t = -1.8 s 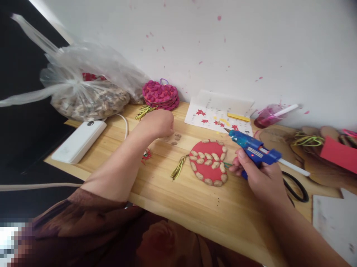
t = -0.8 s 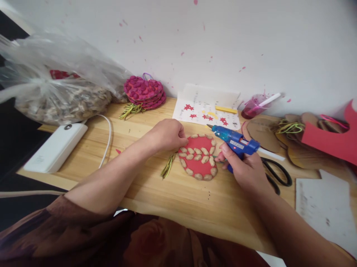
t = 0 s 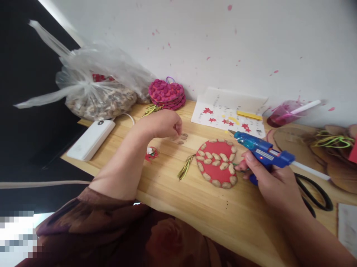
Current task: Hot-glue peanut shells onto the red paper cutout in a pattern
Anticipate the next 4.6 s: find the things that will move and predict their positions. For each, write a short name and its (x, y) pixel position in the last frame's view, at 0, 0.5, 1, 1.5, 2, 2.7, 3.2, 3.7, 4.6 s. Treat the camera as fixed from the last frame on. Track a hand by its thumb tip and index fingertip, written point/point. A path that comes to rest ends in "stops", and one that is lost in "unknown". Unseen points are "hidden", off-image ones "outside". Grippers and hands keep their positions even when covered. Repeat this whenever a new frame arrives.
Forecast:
left hand: (172, 134)/(177, 136) (180, 139)/(178, 141) (182, 141)/(181, 143) (197, 140)/(197, 141) (204, 143)/(202, 144) (207, 142)/(203, 144) (190, 130)/(188, 133) (189, 140)/(188, 141) (201, 146)/(198, 147)

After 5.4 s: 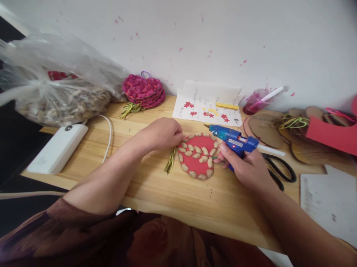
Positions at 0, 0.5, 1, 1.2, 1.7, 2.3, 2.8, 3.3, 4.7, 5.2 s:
blue hot glue gun: (230, 138) (229, 141) (234, 137) (234, 137) (232, 139) (235, 137) (235, 137) (235, 137) (247, 132) (243, 132)
peanut shell: hidden hidden hidden hidden hidden hidden hidden hidden (245, 181) (228, 166)
left hand: (184, 136)/(177, 143) (182, 136)/(180, 139) (181, 137)/(187, 140) (182, 133)/(186, 135) (187, 141)/(190, 140) (191, 139)/(192, 141) (191, 139)/(191, 141) (192, 138)/(191, 141) (220, 175)/(223, 172) unknown
right hand: (219, 146)/(219, 148) (219, 150)/(218, 157) (223, 144)/(223, 148) (223, 145)/(222, 148) (221, 146)/(220, 152) (224, 144)/(222, 151) (223, 144)/(222, 152) (223, 144)/(222, 151) (231, 139)/(231, 148) (227, 139)/(228, 147)

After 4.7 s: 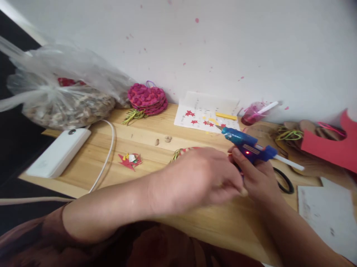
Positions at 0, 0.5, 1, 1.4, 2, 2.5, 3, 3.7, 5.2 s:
blue hot glue gun: (245, 143) (241, 143) (246, 143) (244, 144) (243, 145) (242, 145) (242, 146) (241, 145) (238, 146)
peanut shell: (244, 191) (226, 175) (209, 160) (193, 148) (196, 143) (192, 143) (190, 141) stops
peanut shell: (168, 139) (168, 139) hidden hidden hidden hidden hidden (167, 139) (192, 148)

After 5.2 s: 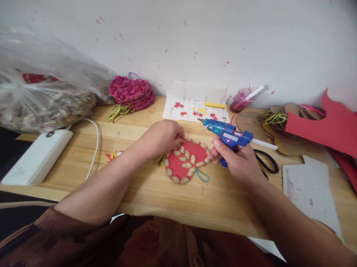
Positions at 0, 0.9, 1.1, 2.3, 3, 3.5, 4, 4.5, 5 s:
blue hot glue gun: (225, 133) (224, 133) (223, 133) (225, 133) (235, 128) (260, 126) (241, 127) (237, 129) (236, 130)
left hand: (180, 139)/(182, 140) (180, 136)/(176, 139) (178, 134)/(176, 138) (173, 125)/(175, 127) (173, 120)/(175, 125) (162, 107)/(166, 107) (164, 105)/(162, 114) (177, 122)/(177, 122) (180, 137)/(181, 137)
right hand: (213, 140)/(214, 146) (212, 140)/(213, 145) (212, 140)/(213, 145) (212, 140)/(213, 144) (221, 131)/(222, 138) (242, 128)/(240, 135) (225, 132)/(226, 136) (221, 134)/(223, 137) (220, 134)/(222, 136)

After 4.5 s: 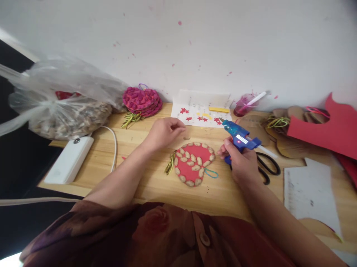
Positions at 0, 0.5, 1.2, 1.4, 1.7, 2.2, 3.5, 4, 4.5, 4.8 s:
blue hot glue gun: (239, 135) (238, 136) (237, 137) (236, 136) (233, 137) (231, 138) (229, 151) stops
peanut shell: hidden (187, 143) (189, 143) hidden hidden hidden (195, 132) stops
left hand: (183, 129)/(184, 129) (186, 142)/(187, 142) (189, 143)/(188, 143) (189, 144)/(190, 145) (188, 144)/(188, 146) (190, 143)/(189, 145) (198, 133)/(193, 136) stops
right hand: (224, 139)/(226, 142) (224, 139)/(226, 141) (223, 140)/(224, 142) (221, 141)/(222, 144) (220, 142)/(221, 146) (219, 143)/(220, 145) (221, 157)/(218, 162) (221, 157)/(219, 164) (220, 158)/(219, 164) (220, 158)/(221, 166)

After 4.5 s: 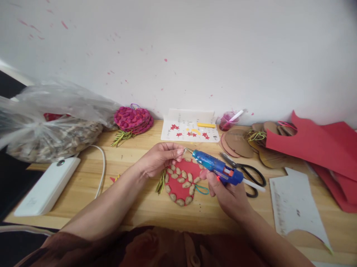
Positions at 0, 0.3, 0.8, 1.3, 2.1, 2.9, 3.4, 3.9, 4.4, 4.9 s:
blue hot glue gun: (215, 166) (215, 166) (215, 166) (216, 167) (214, 170) (214, 169) (214, 170) (214, 170) (211, 171) (216, 155)
peanut shell: (183, 150) (183, 150) (183, 150) (183, 150) (182, 149) (182, 149) (182, 149) (182, 149) (181, 148) (178, 160)
left hand: (185, 151)/(183, 152) (185, 151)/(183, 153) (185, 152)/(183, 152) (185, 152)/(182, 153) (183, 150)/(181, 150) (183, 151)/(181, 151) (183, 150)/(181, 151) (183, 150)/(181, 151) (183, 150)/(180, 151) (181, 157)/(183, 159)
right hand: (207, 174)/(207, 180) (208, 174)/(209, 182) (208, 173)/(210, 181) (207, 173)/(210, 180) (205, 178)/(208, 186) (205, 177)/(213, 189) (205, 178)/(213, 188) (205, 178)/(212, 189) (203, 180)/(209, 186) (210, 157)/(205, 163)

